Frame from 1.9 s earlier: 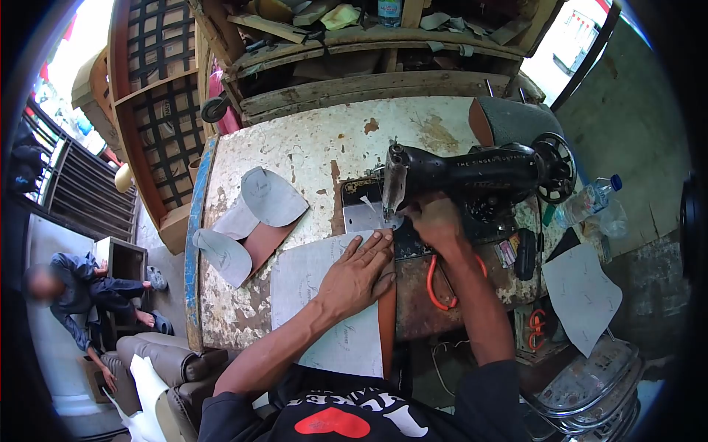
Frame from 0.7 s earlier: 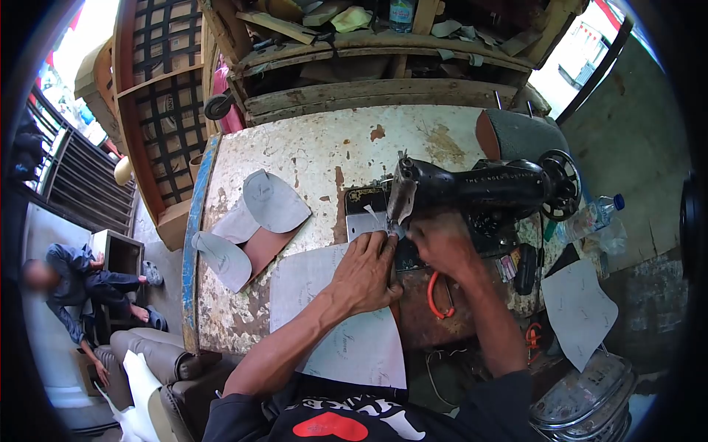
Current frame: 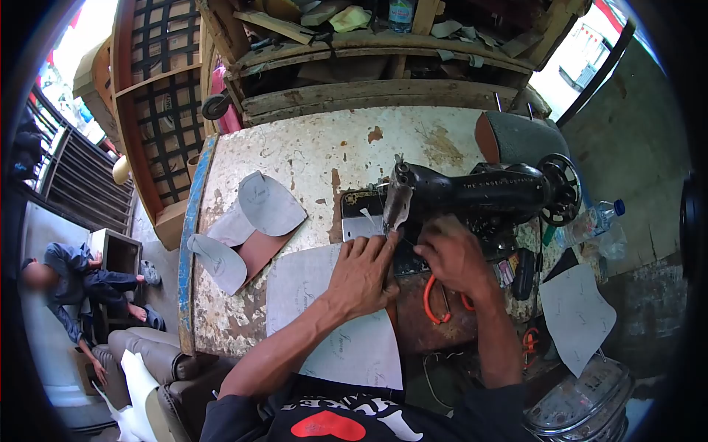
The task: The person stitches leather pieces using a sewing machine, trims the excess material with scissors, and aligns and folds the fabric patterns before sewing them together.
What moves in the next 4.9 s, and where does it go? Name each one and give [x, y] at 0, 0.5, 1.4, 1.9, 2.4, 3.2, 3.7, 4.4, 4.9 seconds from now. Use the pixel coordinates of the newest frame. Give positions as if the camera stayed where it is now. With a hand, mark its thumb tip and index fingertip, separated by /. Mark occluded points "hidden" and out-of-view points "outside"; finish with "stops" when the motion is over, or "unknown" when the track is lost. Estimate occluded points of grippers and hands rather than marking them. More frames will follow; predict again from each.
brown leather panel with grey backing and folded hem: [331, 312] [331, 311] [329, 310] [331, 304] [334, 302] stops
left hand: [389, 285]/[392, 234] [391, 281]/[390, 237] [386, 286]/[386, 249] [389, 282]/[385, 241] stops
right hand: [419, 249]/[424, 242] [415, 193]/[413, 186] [409, 271]/[392, 246] [412, 260]/[396, 235] [398, 191]/[399, 171] [578, 122]/[580, 127] [572, 162]/[565, 173] [460, 299]/[463, 285] [386, 375]/[388, 340]

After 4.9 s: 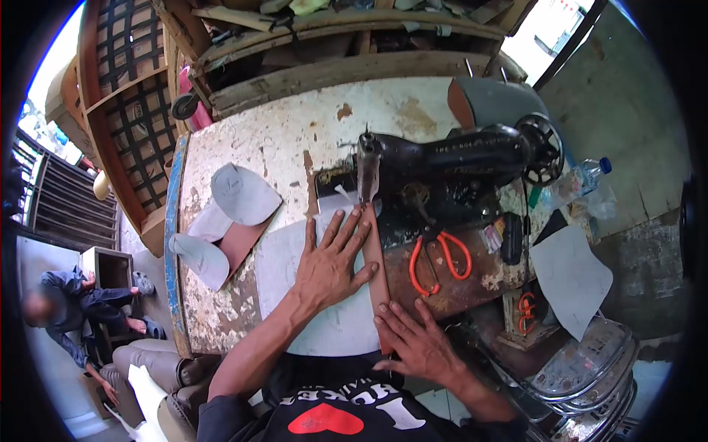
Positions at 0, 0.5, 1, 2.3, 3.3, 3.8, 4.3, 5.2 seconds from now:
brown leather panel with grey backing and folded hem: [321, 283] [323, 286] [320, 283] [332, 280] [336, 279] [340, 282] [339, 281] [324, 285]
left hand: [372, 265]/[365, 220] [371, 268]/[369, 230] [361, 292]/[376, 267] [381, 326]/[383, 272] [383, 329]/[390, 280] [383, 332]/[391, 281] [382, 326]/[388, 278] [389, 339]/[387, 299]
right hand: [381, 355]/[378, 318] [393, 338]/[378, 326] [387, 338]/[373, 328] [396, 341]/[384, 347] [386, 345]/[384, 346] [401, 338]/[385, 346] [389, 342]/[379, 343] [389, 287]/[376, 262]

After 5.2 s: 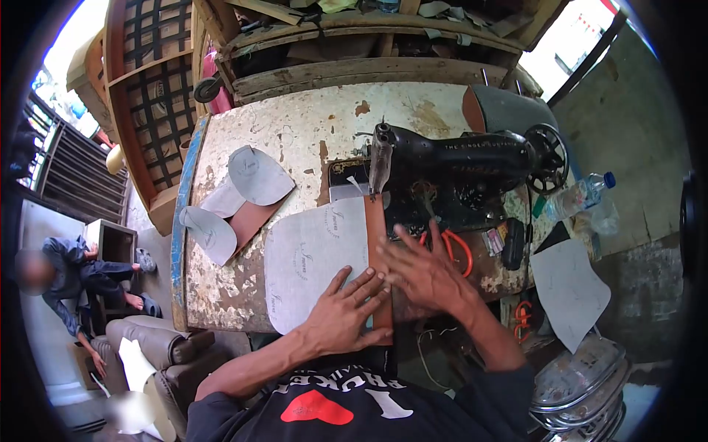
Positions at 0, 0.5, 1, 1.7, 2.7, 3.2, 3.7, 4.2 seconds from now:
brown leather panel with grey backing and folded hem: [327, 269] [327, 270] [326, 266] [327, 256] [328, 239] [329, 231] [329, 222] [328, 221]
left hand: [386, 328]/[387, 289] [374, 268]/[372, 224] [373, 261]/[370, 214] [371, 249]/[368, 202] [369, 230]/[362, 188] [369, 220]/[360, 181] [368, 207]/[360, 168] [375, 275]/[383, 239]
right hand: [390, 277]/[380, 252] [391, 301]/[382, 277] [391, 296]/[384, 275] [392, 284]/[386, 264] [391, 263]/[386, 243] [389, 253]/[385, 233] [389, 242]/[382, 221] [393, 281]/[385, 258]

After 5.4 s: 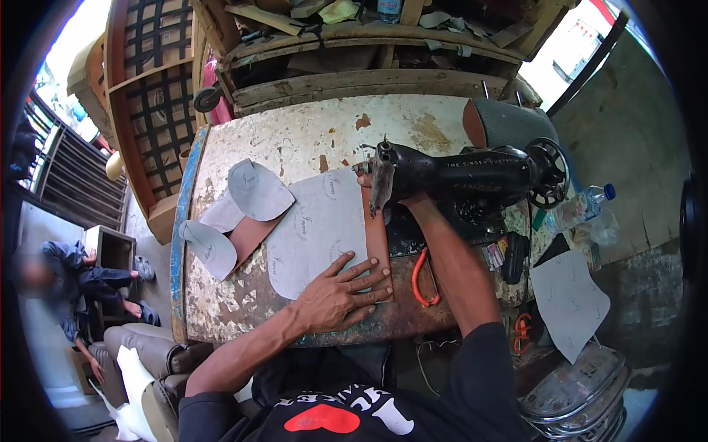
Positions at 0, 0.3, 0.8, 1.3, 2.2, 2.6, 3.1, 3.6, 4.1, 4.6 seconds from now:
brown leather panel with grey backing and folded hem: [325, 235] [327, 232] [327, 219] [334, 207] [333, 192] [332, 183] [331, 176] [328, 167] [327, 159] [321, 159]
left hand: [369, 309]/[391, 293] [369, 308]/[391, 291] [368, 300]/[387, 278] [366, 297]/[387, 271] [366, 276]/[384, 250] [366, 263]/[385, 238] [365, 255]/[384, 228] [364, 256]/[381, 223] [356, 236]/[367, 209] [345, 217]/[365, 207]
right hand: [373, 168]/[361, 164] [368, 177]/[371, 161] [369, 170]/[368, 156] [367, 159]/[371, 154] [361, 139]/[360, 137] [359, 137]/[362, 130] [356, 133]/[363, 126] [356, 126]/[365, 118] [355, 120]/[365, 111] [406, 165]/[390, 169]

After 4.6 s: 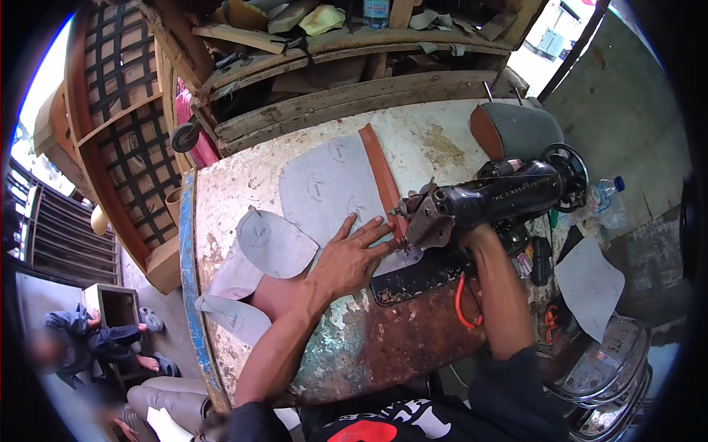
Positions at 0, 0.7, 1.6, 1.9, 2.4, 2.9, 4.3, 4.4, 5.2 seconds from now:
brown leather panel with grey backing and folded hem: [337, 197] [339, 199] [337, 191] [320, 199] [257, 239] [275, 345] [260, 380] [266, 378] [270, 373]
large orange-handled scissors: [466, 285] [466, 285] [466, 285] [466, 285] [469, 301] [377, 344] [327, 409] [337, 425] [318, 432]
left hand: [376, 256]/[395, 242] [375, 269]/[399, 249] [388, 217]/[393, 214] [355, 199]/[354, 194] [296, 218]/[266, 217] [323, 279]/[273, 274] [262, 433]/[250, 418] [280, 432]/[274, 418] [297, 438]/[304, 431]
right hand: [437, 195]/[417, 198] [430, 189]/[415, 187] [437, 179]/[414, 186] [459, 254]/[459, 241] [467, 321]/[483, 284] [392, 345]/[363, 353] outside/[318, 415] outside/[323, 428] outside/[309, 441]

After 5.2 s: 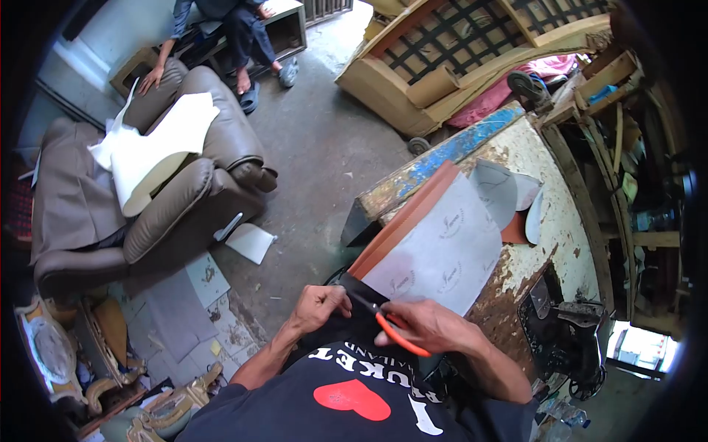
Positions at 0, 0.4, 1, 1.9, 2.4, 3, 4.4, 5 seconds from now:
brown leather panel with grey backing and folded hem: [434, 245] [442, 231] [474, 257] [482, 277] [485, 279] [488, 282] [533, 295] [498, 286]
large orange-handled scissors: [385, 318] [521, 306] [527, 308] [526, 319] stops
stitched grey-backed leather cover with rounded ends: [509, 200] [509, 200] [509, 200] [509, 200] [509, 200] [517, 199] [456, 358] [530, 180]
left hand: [351, 297]/[354, 299] [420, 220]/[420, 205] [421, 324]/[454, 321] [435, 259]/[462, 246] [457, 284]/[474, 266] [509, 177]/[516, 170] [500, 344]/[495, 322] [540, 174]/[551, 149]
right hand: [377, 341]/[389, 319] [515, 324]/[533, 309] [539, 321]/[544, 310] [463, 353]/[484, 332] [445, 355]/[483, 329] [457, 358]/[484, 339] [515, 353]/[512, 347] [484, 344]/[502, 346]

